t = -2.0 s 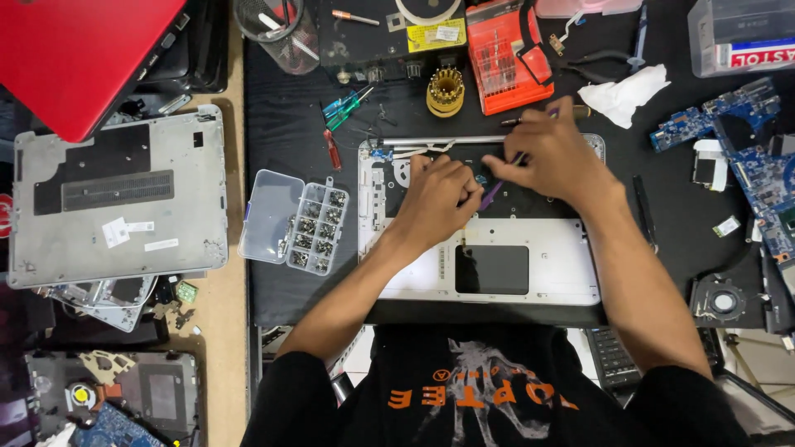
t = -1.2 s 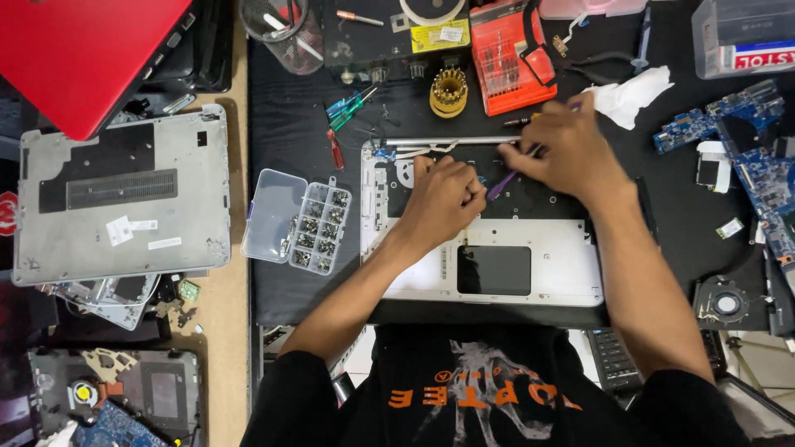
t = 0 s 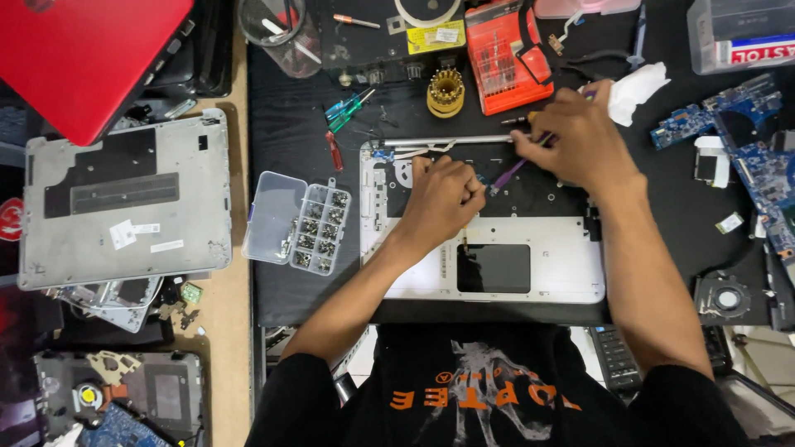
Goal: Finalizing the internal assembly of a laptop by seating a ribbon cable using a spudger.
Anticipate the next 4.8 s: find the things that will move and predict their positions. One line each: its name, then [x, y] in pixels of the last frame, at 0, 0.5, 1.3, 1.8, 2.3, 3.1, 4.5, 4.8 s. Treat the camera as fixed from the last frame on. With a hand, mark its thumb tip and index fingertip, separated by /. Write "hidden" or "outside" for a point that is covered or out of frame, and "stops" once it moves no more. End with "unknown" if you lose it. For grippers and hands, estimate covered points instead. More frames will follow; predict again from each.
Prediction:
purple brush-like spudger tool: [540, 143] [531, 148] [538, 146] [534, 147] [529, 152] [534, 140] [560, 118] [554, 123]
left hand: [478, 186]/[461, 202] [477, 193]/[465, 203] [477, 191]/[465, 203] [477, 191]/[467, 203] [476, 191]/[466, 202] [479, 183]/[472, 184] [485, 177]/[480, 164] [484, 178]/[477, 169]
right hand: [511, 140]/[537, 143] [501, 142]/[530, 149] [507, 141]/[538, 146] [504, 142]/[534, 148] [496, 148]/[528, 155] [504, 137]/[530, 143] [525, 105]/[557, 119] [546, 94]/[558, 125]

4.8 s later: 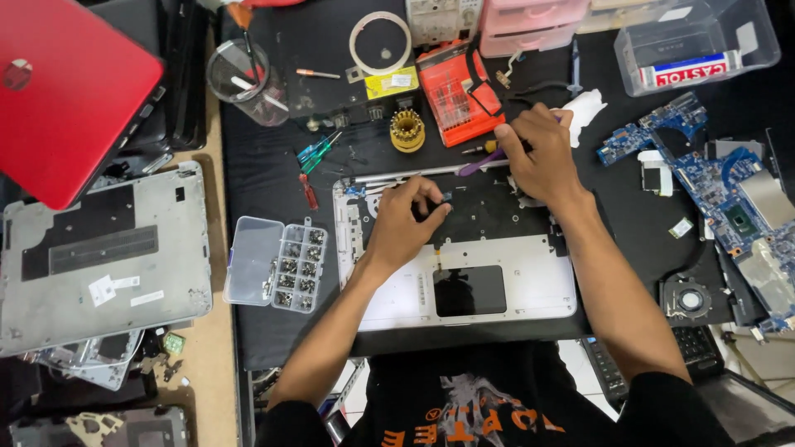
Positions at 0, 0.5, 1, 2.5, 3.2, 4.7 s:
purple brush-like spudger tool: [508, 151] [493, 161] [485, 168] [485, 170] [482, 172] [473, 179]
right hand: [497, 126]/[512, 152] [485, 138]/[507, 160] [464, 158]/[488, 166] [468, 154]/[492, 161] [463, 162]/[484, 172] [450, 191]/[476, 175]

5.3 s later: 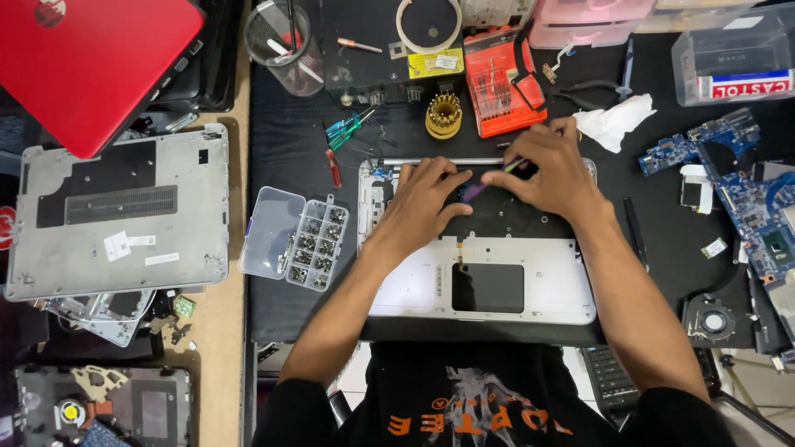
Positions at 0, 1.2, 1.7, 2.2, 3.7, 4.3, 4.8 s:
right hand: [481, 178]/[509, 164] [484, 169]/[516, 158] [488, 167]/[517, 156] [486, 169]/[518, 156] [484, 169]/[515, 159] [483, 174]/[511, 162] [489, 156]/[517, 156]

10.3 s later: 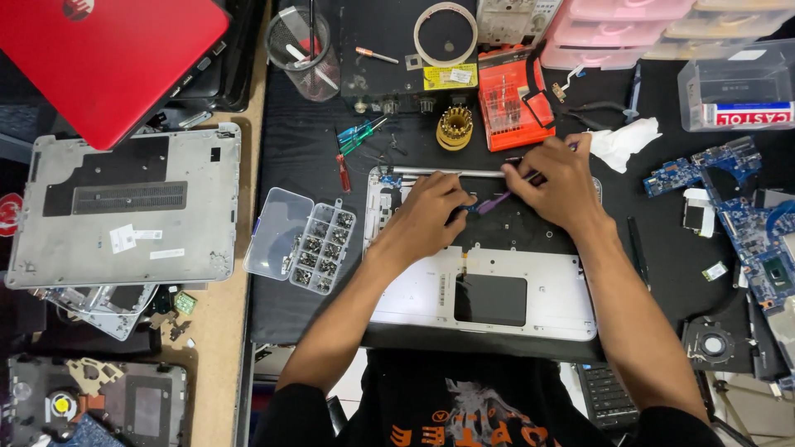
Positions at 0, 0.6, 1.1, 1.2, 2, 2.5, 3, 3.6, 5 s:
left hand: [464, 213]/[468, 209] [464, 212]/[468, 209] [464, 213]/[468, 209] [464, 214]/[467, 209] [465, 213]/[467, 210] [466, 214]/[467, 212] [466, 215]/[467, 211] [466, 214]/[467, 211] [478, 224]/[477, 196]

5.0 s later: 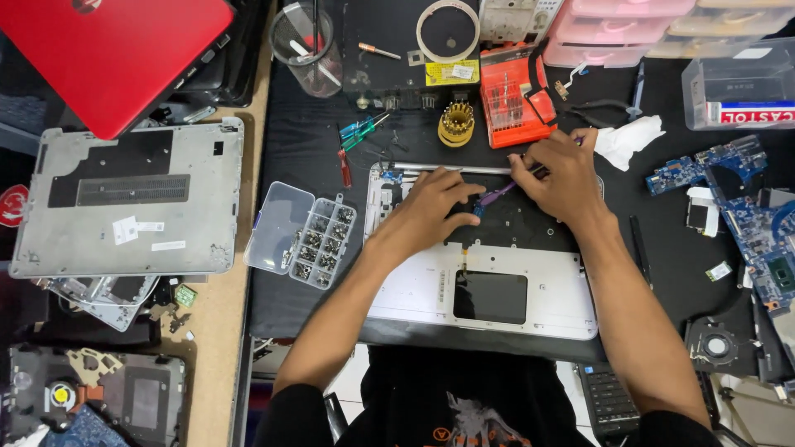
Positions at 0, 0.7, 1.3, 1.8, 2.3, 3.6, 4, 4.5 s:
left hand: [479, 221]/[478, 192] [483, 221]/[474, 193] [473, 203]/[476, 197] [474, 201]/[476, 198] [475, 200]/[475, 198] [476, 204]/[474, 203] [480, 210]/[473, 206] [479, 213]/[473, 211]
right hand: [513, 154]/[531, 173] [515, 155]/[531, 172] [508, 158]/[527, 178] [505, 154]/[526, 173] [509, 163]/[526, 179] [513, 154]/[529, 175] [519, 152]/[536, 174] [532, 153]/[546, 173]

